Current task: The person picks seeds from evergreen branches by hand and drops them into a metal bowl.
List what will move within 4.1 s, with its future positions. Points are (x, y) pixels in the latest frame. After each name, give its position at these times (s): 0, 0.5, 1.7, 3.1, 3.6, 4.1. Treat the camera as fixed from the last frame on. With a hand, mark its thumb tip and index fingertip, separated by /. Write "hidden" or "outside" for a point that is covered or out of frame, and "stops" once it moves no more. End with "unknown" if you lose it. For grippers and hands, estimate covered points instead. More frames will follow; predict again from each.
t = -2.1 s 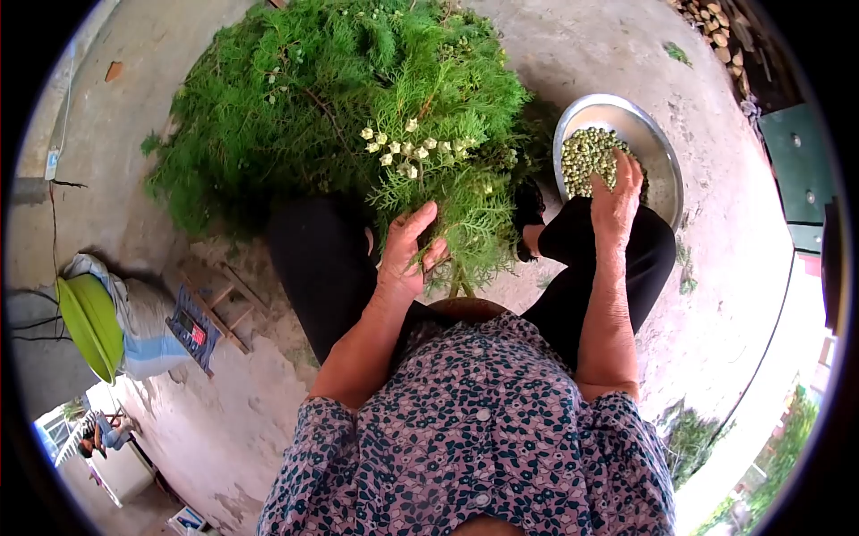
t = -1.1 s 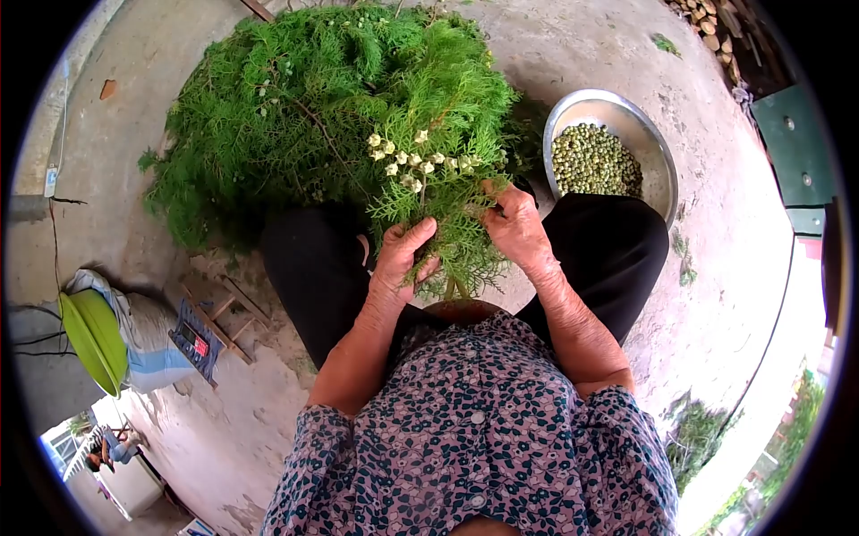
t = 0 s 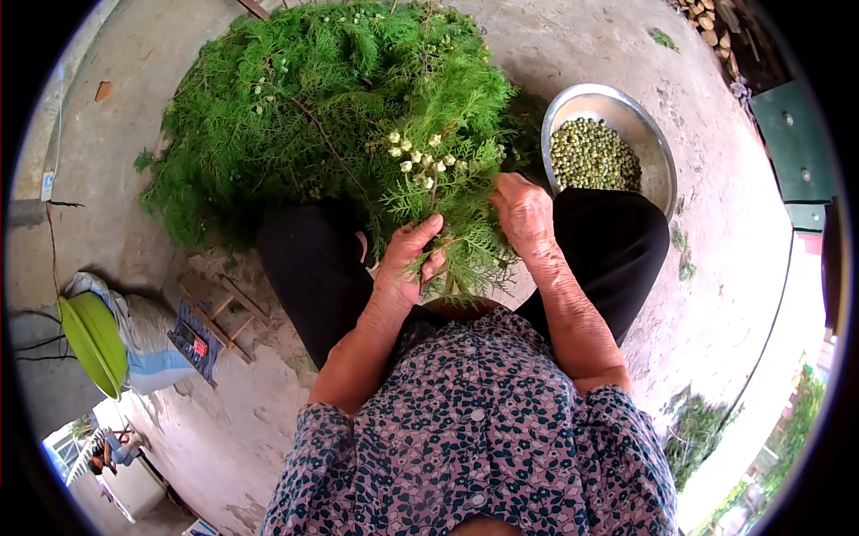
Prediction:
green evergreen branch with seed cones: (443, 177) (426, 178) (422, 177) (415, 180) stops
left hand: (432, 218)/(436, 228) (414, 212)/(428, 220) (410, 211)/(420, 225) (384, 209)/(397, 214) (376, 206)/(392, 216) (374, 206)/(391, 215)
right hand: (505, 192)/(505, 178) (476, 195)/(480, 201) (562, 155)/(556, 161) (519, 178)/(518, 176) (485, 195)/(479, 203) (631, 148)/(641, 141)

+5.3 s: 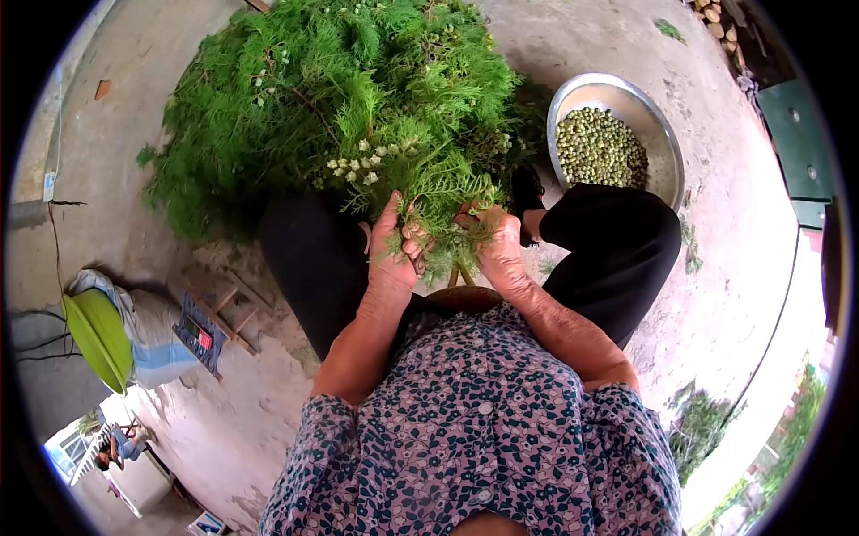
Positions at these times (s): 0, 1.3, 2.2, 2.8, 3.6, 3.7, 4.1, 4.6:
green evergreen branch with seed cones: (413, 174) (417, 172) (413, 172) (398, 175) (431, 177) stops
left hand: (390, 195)/(404, 208) (384, 199)/(400, 216) (406, 212)/(419, 205) (415, 210)/(417, 200) (429, 207)/(430, 201) (429, 210)/(430, 203) (433, 212)/(434, 212) (434, 207)/(436, 208)
right hand: (470, 218)/(465, 207) (498, 186)/(492, 178) (578, 142)/(585, 126) (441, 259)/(444, 236) (432, 206)/(435, 186) (434, 204)/(437, 189) (448, 201)/(443, 207) (461, 192)/(460, 182)

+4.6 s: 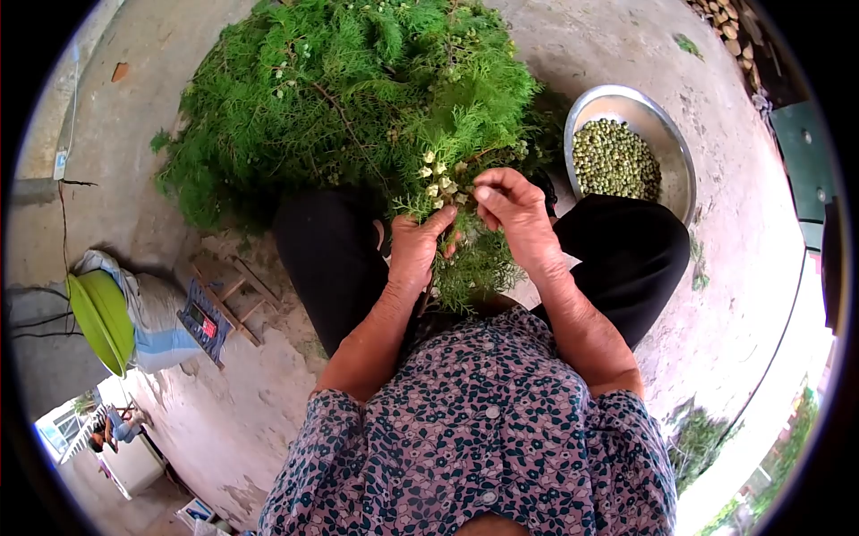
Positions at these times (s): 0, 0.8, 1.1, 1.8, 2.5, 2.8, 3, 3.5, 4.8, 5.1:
left hand: (451, 209)/(453, 209) (450, 208)/(452, 215) (448, 208)/(453, 216) (459, 214)/(460, 225) (454, 210)/(453, 215) (457, 209)/(460, 215) (458, 212)/(461, 220) (458, 213)/(459, 219) (466, 221)/(464, 226) (468, 218)/(466, 223)
right hand: (480, 196)/(479, 185) (492, 179)/(488, 179) (485, 197)/(481, 185) (484, 188)/(478, 190) (654, 156)/(673, 136) (503, 192)/(512, 176) (461, 204)/(476, 192) (504, 181)/(496, 180) (628, 143)/(634, 125) (568, 167)/(568, 156)

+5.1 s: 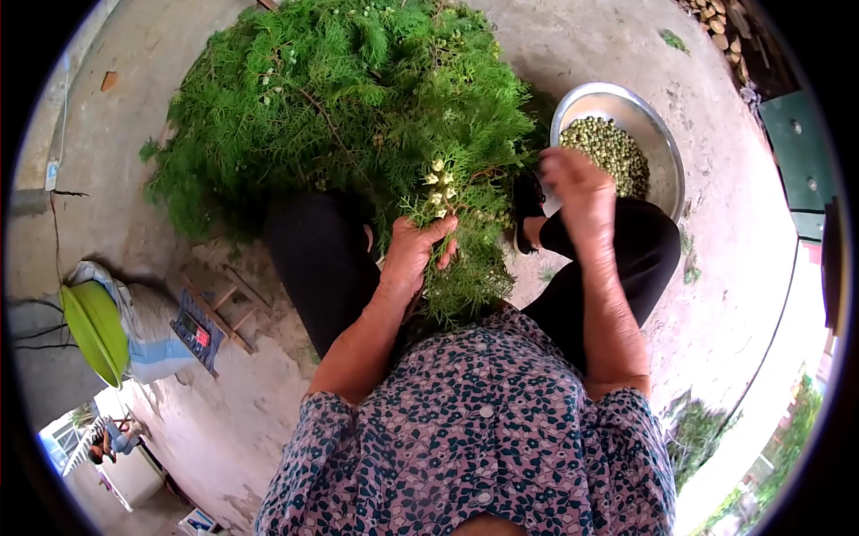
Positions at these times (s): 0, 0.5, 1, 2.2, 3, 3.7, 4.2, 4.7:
green evergreen branch with seed cones: (451, 190) (450, 193) (454, 198) (455, 208) (452, 213) (442, 222) (440, 230) (437, 237)
right hand: (554, 164)/(553, 154) (453, 211)/(458, 207) (461, 211)/(468, 214) (465, 207)/(465, 218) (467, 204)/(465, 205) (466, 205)/(463, 223) (477, 199)/(475, 186) (448, 227)/(452, 209)

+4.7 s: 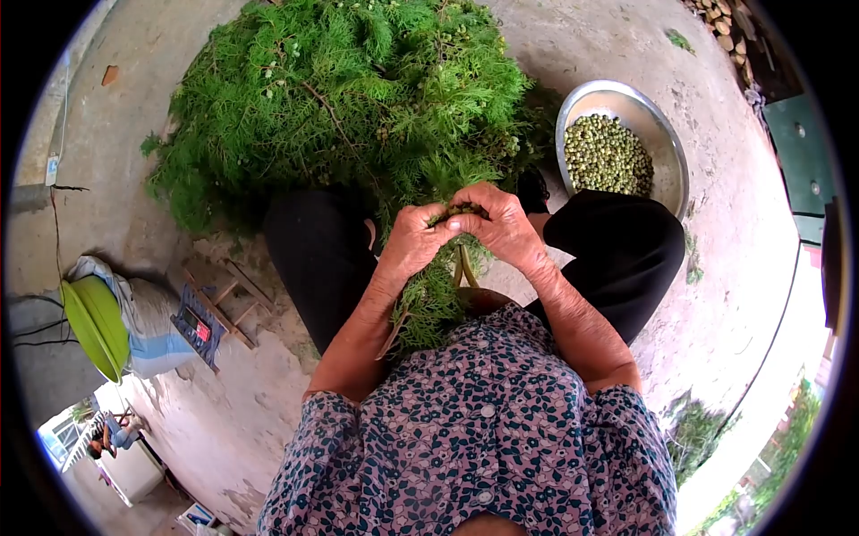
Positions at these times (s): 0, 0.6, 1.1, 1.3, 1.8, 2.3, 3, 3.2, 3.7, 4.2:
green evergreen branch with seed cones: (440, 233) (444, 233) (441, 234) (444, 234) (436, 236) (438, 233) (424, 209) (419, 205) (413, 154) (387, 122)
left hand: (460, 225)/(456, 222) (458, 220)/(458, 223) (463, 221)/(459, 228) (461, 218)/(461, 223) (457, 211)/(454, 215) (422, 196)/(430, 196) (388, 159)/(396, 166) (385, 153)/(393, 160) (386, 126)/(386, 124) (405, 101)/(389, 94)
right hand: (452, 223)/(456, 205) (469, 193)/(461, 206) (465, 197)/(458, 211) (474, 190)/(462, 205) (462, 204)/(459, 200) (535, 156)/(526, 149) (444, 230)/(452, 240) (404, 253)/(416, 261) (421, 220)/(432, 215) (462, 176)/(469, 155)

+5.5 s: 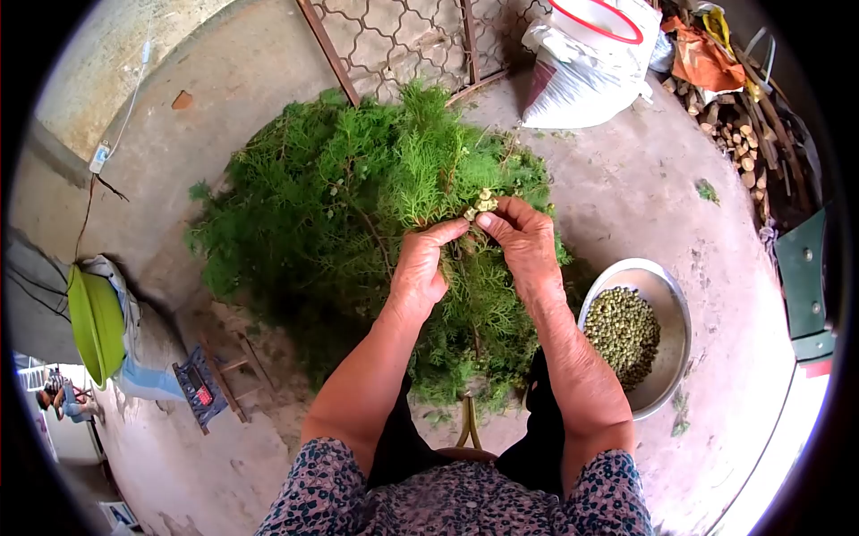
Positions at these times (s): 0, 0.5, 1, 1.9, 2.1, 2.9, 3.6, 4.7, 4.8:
green evergreen branch with seed cones: (440, 217) (458, 218) (453, 216) (462, 221) (466, 225) (462, 225) (471, 225) stops
left hand: (461, 221)/(464, 212) (476, 226)/(475, 234) (474, 224)/(473, 238) (479, 230)/(479, 241) (477, 230)/(485, 236) (479, 234)/(486, 237) (486, 237)/(481, 242) stops
right hand: (482, 215)/(484, 201) (492, 217)/(493, 214) (492, 217)/(488, 218) (507, 210)/(499, 221) (510, 210)/(496, 225) (542, 204)/(532, 209) (490, 227)/(493, 232) (491, 236)/(492, 223) (492, 232)/(492, 221)

